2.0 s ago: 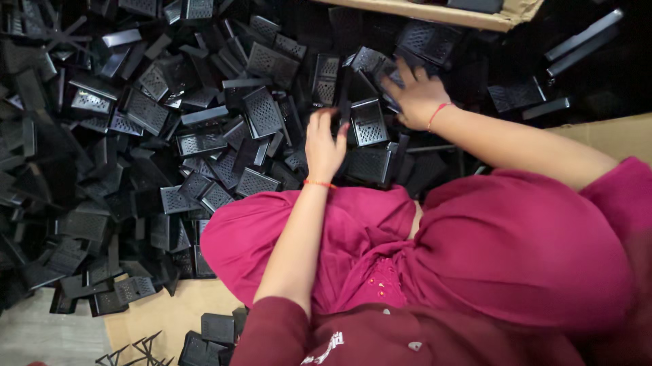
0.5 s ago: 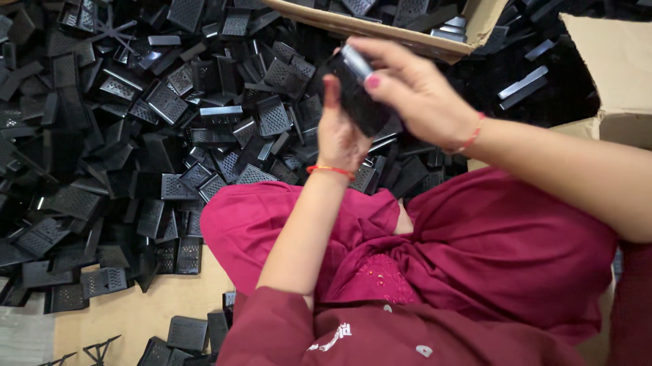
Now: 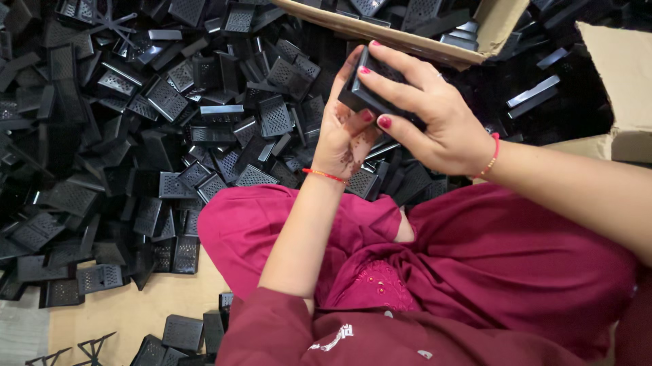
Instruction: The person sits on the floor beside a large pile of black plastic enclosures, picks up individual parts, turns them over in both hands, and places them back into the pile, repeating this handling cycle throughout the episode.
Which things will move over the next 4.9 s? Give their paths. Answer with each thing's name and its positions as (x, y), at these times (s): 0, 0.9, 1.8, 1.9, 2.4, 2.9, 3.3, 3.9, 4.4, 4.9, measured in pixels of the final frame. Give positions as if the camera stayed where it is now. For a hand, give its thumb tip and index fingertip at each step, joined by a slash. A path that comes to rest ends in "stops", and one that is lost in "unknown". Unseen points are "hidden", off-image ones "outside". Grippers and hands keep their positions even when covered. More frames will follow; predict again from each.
black perforated enclosure base: (369, 94) (366, 92) (346, 109) (339, 107) (368, 65) hidden hidden hidden hidden hidden
black perforated enclosure cover: (377, 83) (374, 83) (350, 91) (342, 91) (369, 56) hidden hidden hidden hidden hidden
black perforated enclosure base: hidden hidden hidden hidden (377, 130) (377, 130) (377, 130) (318, 133) (320, 128) (334, 126)
left hand: (373, 116)/(356, 50) (372, 122)/(351, 50) (309, 112)/(317, 60) (300, 110)/(305, 57) (320, 114)/(316, 97) (329, 129)/(327, 123) (348, 141)/(343, 133) (300, 121)/(327, 120) (296, 117)/(323, 101) (334, 134)/(325, 105)
right hand: (387, 122)/(364, 78) (390, 118)/(364, 83) (380, 159)/(365, 63) (381, 124)/(366, 67) (401, 78)/(400, 57) (420, 65)/(421, 62) (394, 122)/(386, 115) (359, 147)/(366, 146) (370, 158)/(362, 150) (343, 135)/(325, 113)

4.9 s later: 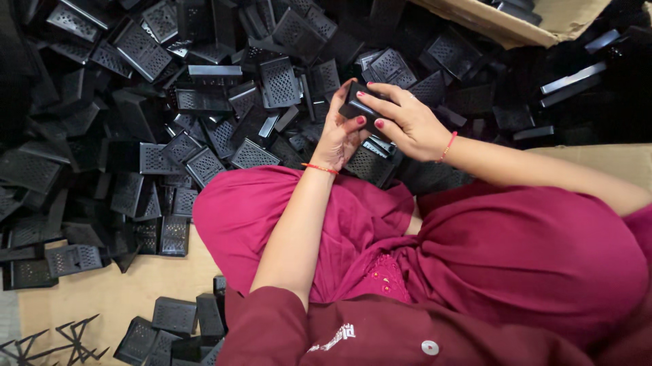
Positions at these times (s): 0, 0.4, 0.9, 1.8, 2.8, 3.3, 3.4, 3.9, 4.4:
black perforated enclosure base: (364, 110) (364, 107) (364, 110) (365, 110) (351, 106) hidden hidden hidden hidden
black perforated enclosure cover: (370, 103) (370, 101) (369, 104) (370, 104) (354, 96) hidden hidden hidden hidden
left hand: (363, 120)/(352, 80) (367, 121)/(352, 79) (364, 124)/(352, 81) (365, 125)/(352, 81) (329, 100)/(339, 81) (313, 97)/(331, 86) (309, 96)/(325, 90) (301, 102)/(316, 99) (326, 95)/(323, 89)
right hand: (378, 124)/(360, 96) (381, 118)/(363, 92) (384, 119)/(364, 97) (383, 122)/(365, 98) (381, 119)/(374, 95) unknown

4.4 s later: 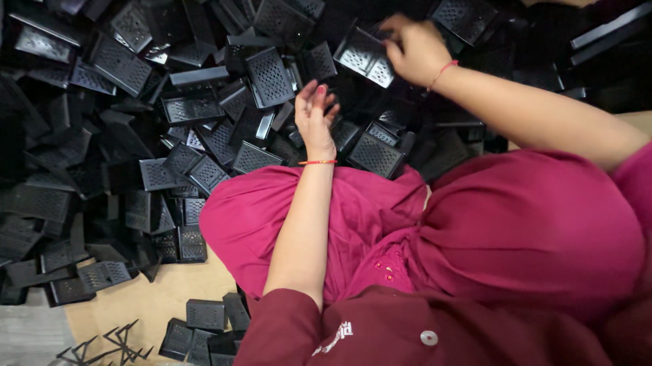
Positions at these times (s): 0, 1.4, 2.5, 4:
black perforated enclosure base: (366, 56) (357, 116) (358, 105) (358, 103)
black perforated enclosure cover: hidden (369, 83) (364, 97) (366, 95)
left hand: (320, 91)/(317, 82) (341, 116)/(350, 76) (359, 119)/(347, 73) (359, 121)/(348, 74)
right hand: (383, 52)/(379, 39) (382, 105)/(376, 62) (375, 123)/(353, 96) (373, 120)/(359, 86)

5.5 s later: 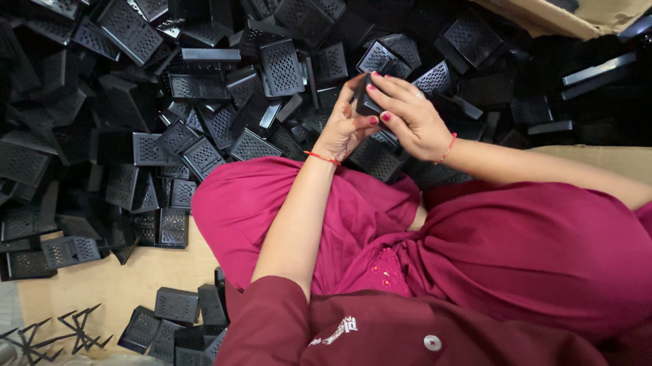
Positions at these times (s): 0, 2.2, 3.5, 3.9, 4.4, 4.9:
black perforated enclosure base: hidden hidden (354, 83) (382, 83) (387, 100) (390, 80)
black perforated enclosure cover: hidden (390, 84) (409, 95) (436, 77) (402, 97) (397, 72)
left hand: (374, 120)/(366, 74) (319, 85)/(329, 87) (349, 102)/(351, 92) (375, 84)/(372, 60) (390, 91)/(388, 67) (383, 92)/(373, 41)
right hand: (385, 115)/(369, 89) (416, 67)/(411, 46) (417, 102)/(414, 94) (438, 86)/(428, 59) (403, 107)/(402, 60) (412, 87)/(401, 50)

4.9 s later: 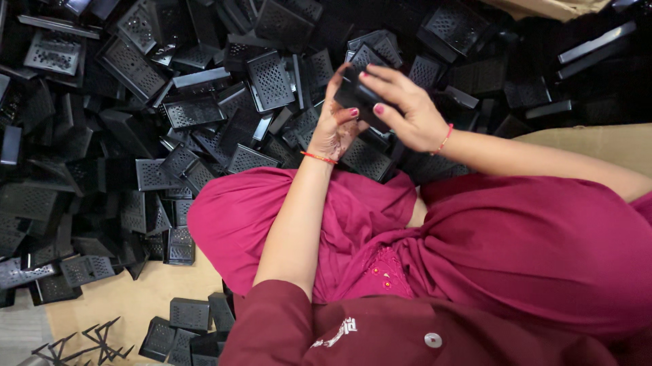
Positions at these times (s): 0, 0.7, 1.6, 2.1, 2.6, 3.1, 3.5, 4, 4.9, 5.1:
black perforated enclosure base: (362, 102) (355, 115) (347, 116) hidden hidden hidden hidden hidden hidden hidden
black perforated enclosure cover: (368, 94) (361, 109) (348, 106) hidden hidden hidden hidden hidden hidden hidden
black perforated enclosure base: hidden hidden hidden (345, 99) (345, 99) (344, 99) (322, 96) (306, 103) (327, 103) (320, 105)
left hand: (357, 112)/(346, 64) (355, 131)/(347, 88) (296, 98)/(323, 96) (289, 99)/(318, 89) (297, 85)/(316, 86) (342, 118)/(334, 112) (297, 93)/(313, 79) (291, 104)/(309, 80) (297, 93)/(337, 65) (291, 97)/(324, 71)
right hand: (380, 108)/(366, 76) (368, 130)/(350, 105) (369, 129)/(368, 104) unknown

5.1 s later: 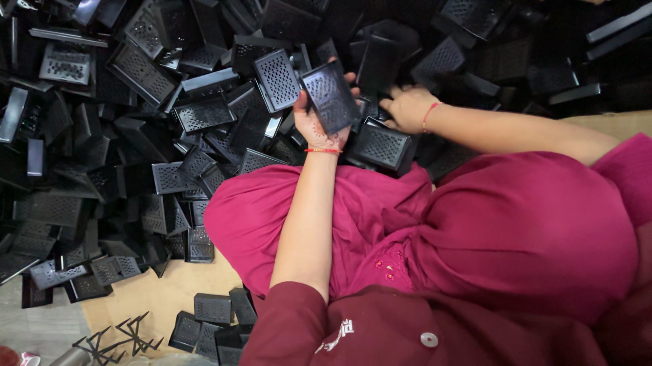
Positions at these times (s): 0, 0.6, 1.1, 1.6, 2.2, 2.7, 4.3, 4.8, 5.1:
black perforated enclosure base: (330, 97) (332, 96) (358, 97) (383, 103) (380, 101) (373, 100) (361, 84) hidden hidden
black perforated enclosure cover: hidden (387, 77) (376, 63) (396, 94) (388, 92) (379, 94) (360, 73) hidden hidden
left hand: (298, 91)/(332, 59) (301, 91)/(330, 64) (344, 92)/(352, 53) (376, 120)/(373, 61) (370, 111)/(367, 62) (369, 116)/(362, 66) (318, 77)/(351, 67) (283, 84)/(314, 76) (296, 81)/(319, 79)
right hand: (389, 126)/(386, 105) (380, 99)/(390, 98) (391, 88)/(395, 58) (409, 125)/(395, 83) (399, 120)/(379, 87) (392, 117)/(373, 91) (393, 99)/(390, 69) unknown

